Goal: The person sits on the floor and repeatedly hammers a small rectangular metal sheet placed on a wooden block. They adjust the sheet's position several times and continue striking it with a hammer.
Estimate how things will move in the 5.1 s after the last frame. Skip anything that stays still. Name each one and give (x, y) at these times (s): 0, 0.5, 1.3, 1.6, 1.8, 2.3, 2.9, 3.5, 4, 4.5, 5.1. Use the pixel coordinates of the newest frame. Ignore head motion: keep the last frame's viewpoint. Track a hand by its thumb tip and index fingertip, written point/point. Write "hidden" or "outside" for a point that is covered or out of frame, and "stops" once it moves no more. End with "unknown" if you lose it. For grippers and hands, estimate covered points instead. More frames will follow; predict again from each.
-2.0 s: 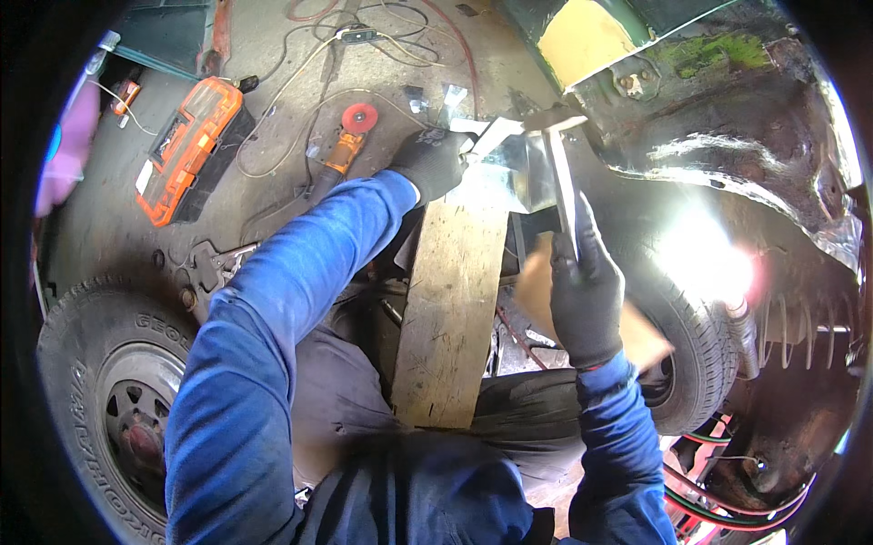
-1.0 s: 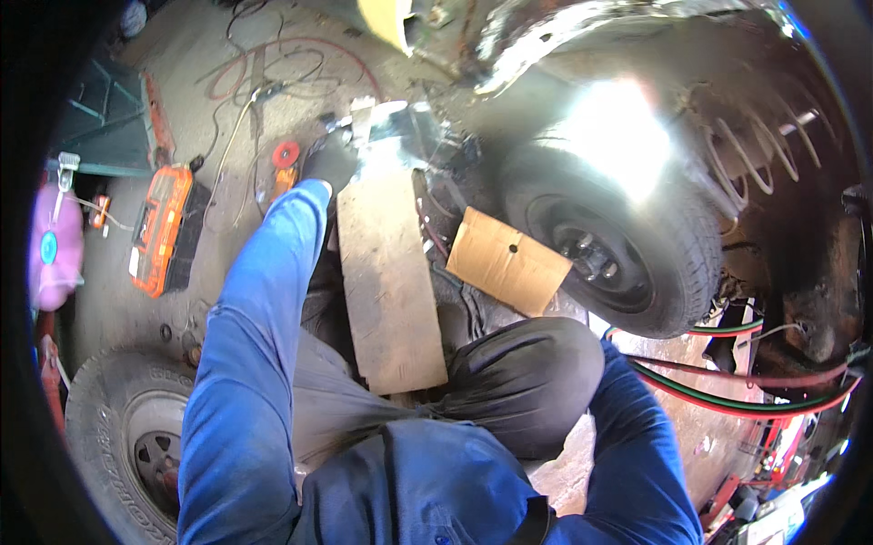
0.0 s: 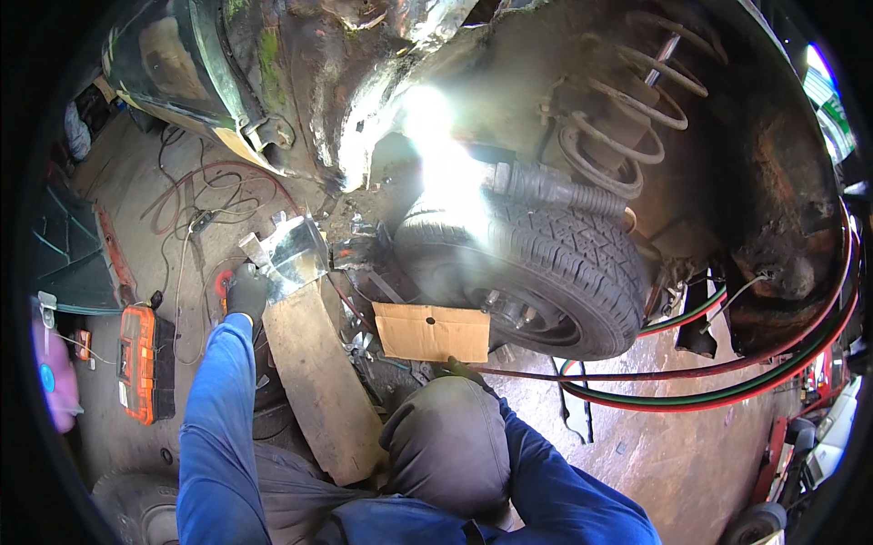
cardboard piece with a hole: (431, 334) (433, 333) (440, 293) (556, 243) (582, 207) (518, 193) stops
right hand: (445, 387)/(450, 387) (467, 350)/(493, 331) (543, 336)/(535, 324) (657, 315)/(665, 287) (659, 275)/(673, 244) (628, 232)/(612, 240) (635, 240)/(635, 218) (670, 252)/(681, 232) (483, 353)/(481, 347) (437, 385)/(437, 376) (452, 410)/(455, 401)

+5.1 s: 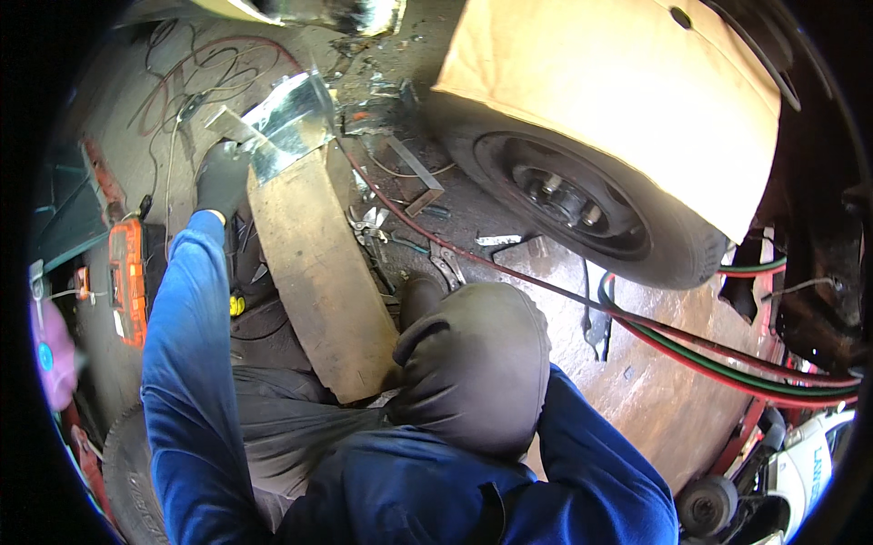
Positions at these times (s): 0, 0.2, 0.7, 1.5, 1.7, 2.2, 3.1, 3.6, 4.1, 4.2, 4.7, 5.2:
metal body hammer: hidden hidden hidden (493, 251) (466, 189) (373, 99) (421, 191) (405, 173) (318, 145) (305, 150) (286, 158) (307, 145)
shiny metal sheet: (291, 125) (291, 125) (291, 125) (291, 125) (291, 125) (287, 121) (280, 186) (288, 182) (265, 216) (265, 222) (276, 226) (283, 207)
flat steel bar tool: (233, 129) (225, 128) (213, 124) (247, 114) (250, 114) (272, 137) (177, 226) (206, 211) (203, 260) (205, 273) (251, 289) (303, 332)
wooden plank: (316, 266) (316, 266) (316, 266) (316, 266) (316, 266) (316, 266) (316, 266) (316, 266) (316, 266) (316, 266) (316, 266) (335, 289)
left hand: (245, 150)/(237, 155) (240, 148)/(232, 154) (232, 151)/(234, 148) (255, 141)/(249, 148) (256, 141)/(251, 147) (262, 154)/(272, 134) (203, 230)/(212, 242) (219, 224)/(224, 219) (220, 272)/(226, 269) (222, 287)/(226, 285) (266, 298)/(266, 296) (317, 330)/(326, 338)
right hand: (470, 301)/(474, 292) (501, 308)/(508, 300) (504, 323)/(502, 327) (484, 253)/(476, 249) (456, 212)/(446, 208) (349, 116)/(354, 97) (392, 213)/(398, 204) (381, 195)/(381, 185) (311, 172)/(290, 166) (301, 168)/(283, 166) (275, 172)/(267, 168) (316, 157)/(306, 153)

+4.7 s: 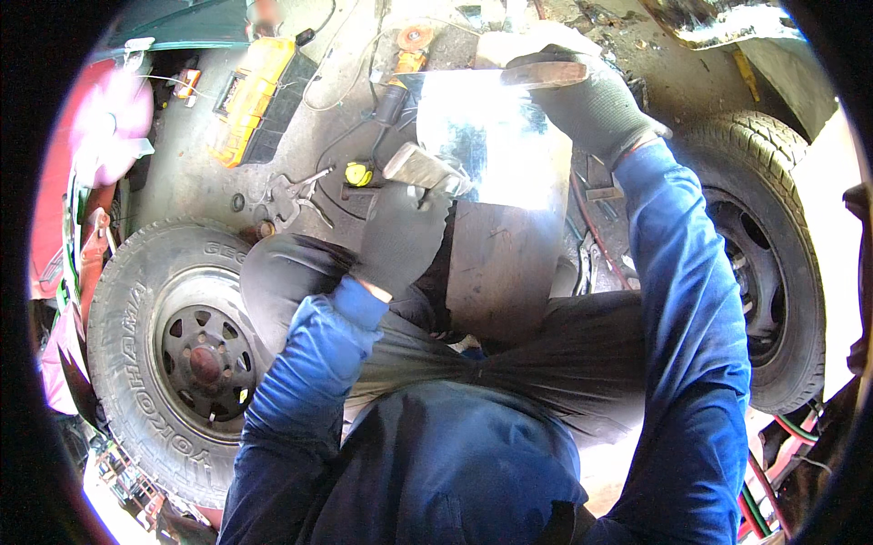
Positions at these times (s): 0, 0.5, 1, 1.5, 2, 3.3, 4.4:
metal body hammer: (547, 76) (550, 77) (614, 44) (613, 54) (595, 62) (603, 165) (519, 133)
shiny metal sheet: (496, 129) (493, 115) (521, 72) (520, 74) (501, 62) (491, 52) (483, 46)
flat steel bar tool: (427, 172) (445, 244) (449, 161) (430, 139) (405, 79) (423, 74) (412, 52)
wooden plank: (507, 229) (506, 224) (508, 176) (493, 169) (461, 133) (479, 130) (479, 130)
left hand: (442, 191)/(437, 188) (463, 251)/(464, 264) (466, 165)/(468, 180) (445, 136)/(449, 145) (403, 106)/(394, 118) (432, 91)/(436, 85) (427, 77)/(421, 90)
right hand: (529, 80)/(519, 70) (554, 93)/(543, 82) (586, 55)/(589, 47) (585, 62)/(584, 57) (566, 66)/(565, 59) (538, 151)/(531, 158) (526, 165)/(534, 122)

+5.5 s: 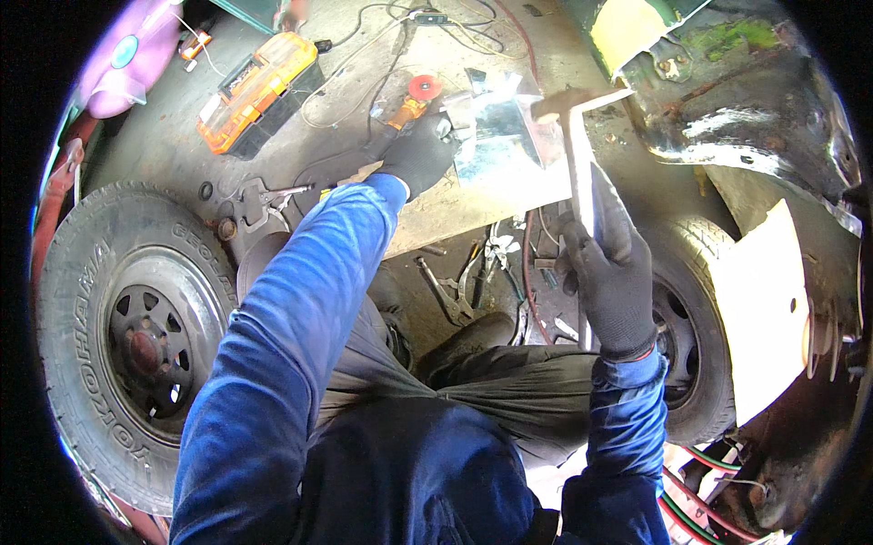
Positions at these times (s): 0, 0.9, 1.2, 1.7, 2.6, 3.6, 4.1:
metal body hammer: (580, 163) (622, 63) (557, 121) (522, 194) (561, 163) (573, 106) (552, 129)
flat steel bar tool: (458, 114) (490, 109) (480, 109) (460, 116) (462, 114) (489, 107) (454, 123)
left hand: (454, 137)/(449, 132) (476, 143)/(463, 132) (466, 147)/(454, 139) (463, 141)/(454, 135) (468, 139)/(454, 131) (486, 130)/(471, 128) (451, 146)/(440, 146)
right hand: (575, 237)/(584, 186) (626, 170)/(630, 104) (576, 192)/(576, 141) (541, 241)/(540, 203) (575, 218)/(581, 169) (568, 142)/(585, 137) (552, 168)/(558, 171)

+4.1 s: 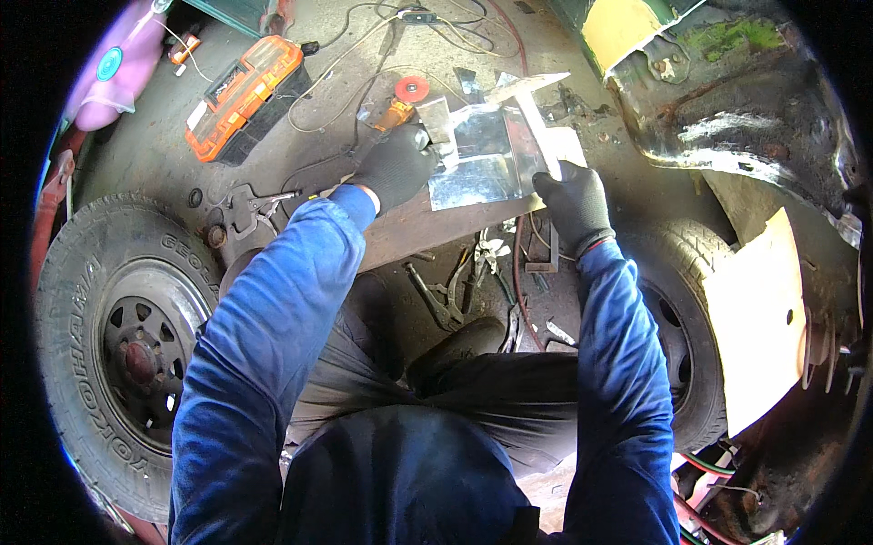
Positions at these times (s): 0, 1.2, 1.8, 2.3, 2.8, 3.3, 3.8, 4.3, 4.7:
metal body hammer: (540, 132) (565, 213) (550, 155) (532, 164) (617, 122) (582, 141) (674, 133) (628, 126) (572, 159)
shiny metal sheet: (484, 158) (497, 144) stops
flat steel bar tool: (438, 128) (443, 130) (465, 119) (458, 117) (461, 118) (467, 114) (473, 112) (467, 117) (472, 108)
left hand: (435, 152)/(424, 151) (438, 154)/(425, 149) (456, 152)/(444, 149) (461, 149)/(452, 142) (458, 155)/(443, 139) (469, 146)/(455, 135) (474, 148)/(461, 128) (467, 147)/(454, 137) (478, 147)/(468, 136)
right hand: (540, 173)/(547, 176) (567, 269)/(574, 237) (583, 247)/(582, 184) (564, 229)/(559, 207) (636, 209)/(658, 139) (596, 219)/(611, 163) (628, 207)/(655, 146) (631, 203)/(652, 143) (591, 215)/(595, 172)

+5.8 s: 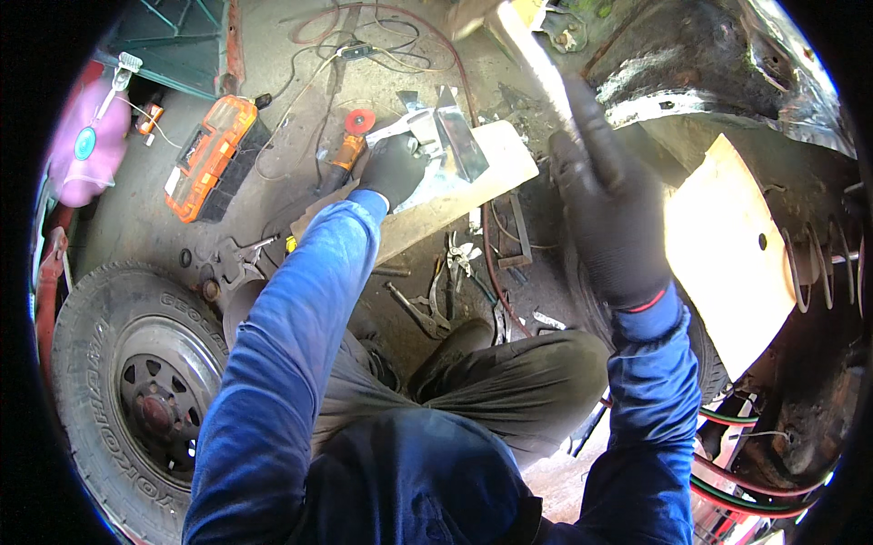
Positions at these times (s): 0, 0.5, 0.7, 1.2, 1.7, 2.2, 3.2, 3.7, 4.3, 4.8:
metal body hammer: (543, 75) (521, 149) (539, 109) (500, 121) (502, 143) (488, 136) (535, 159) (533, 160) (468, 129) (433, 70)
shiny metal sheet: (445, 150) (445, 150) (445, 150) (445, 150) (429, 157) (433, 158) (424, 169) (419, 171) (394, 177) (394, 177)
flat steel bar tool: (417, 129) (424, 125) (426, 124) (450, 120) (333, 120) (356, 132) (359, 141) (363, 141) (381, 149) (394, 152)
left hand: (423, 153)/(418, 149) (428, 152)/(419, 145) (431, 147)/(423, 147) (442, 144)/(431, 141) (350, 116)/(356, 118) (371, 153)/(369, 151) (360, 168)/(353, 177) (370, 173)/(361, 173) (378, 177)/(371, 172) (382, 178)/(372, 174)
right hand: (559, 149)/(573, 83) (537, 197)/(540, 145) (558, 174)/(560, 120) (517, 176)/(527, 129) (495, 172)/(504, 169) (484, 167)/(492, 164) (529, 202)/(524, 185) (527, 203)/(525, 188) (502, 196)/(494, 142) (480, 159)/(465, 94)

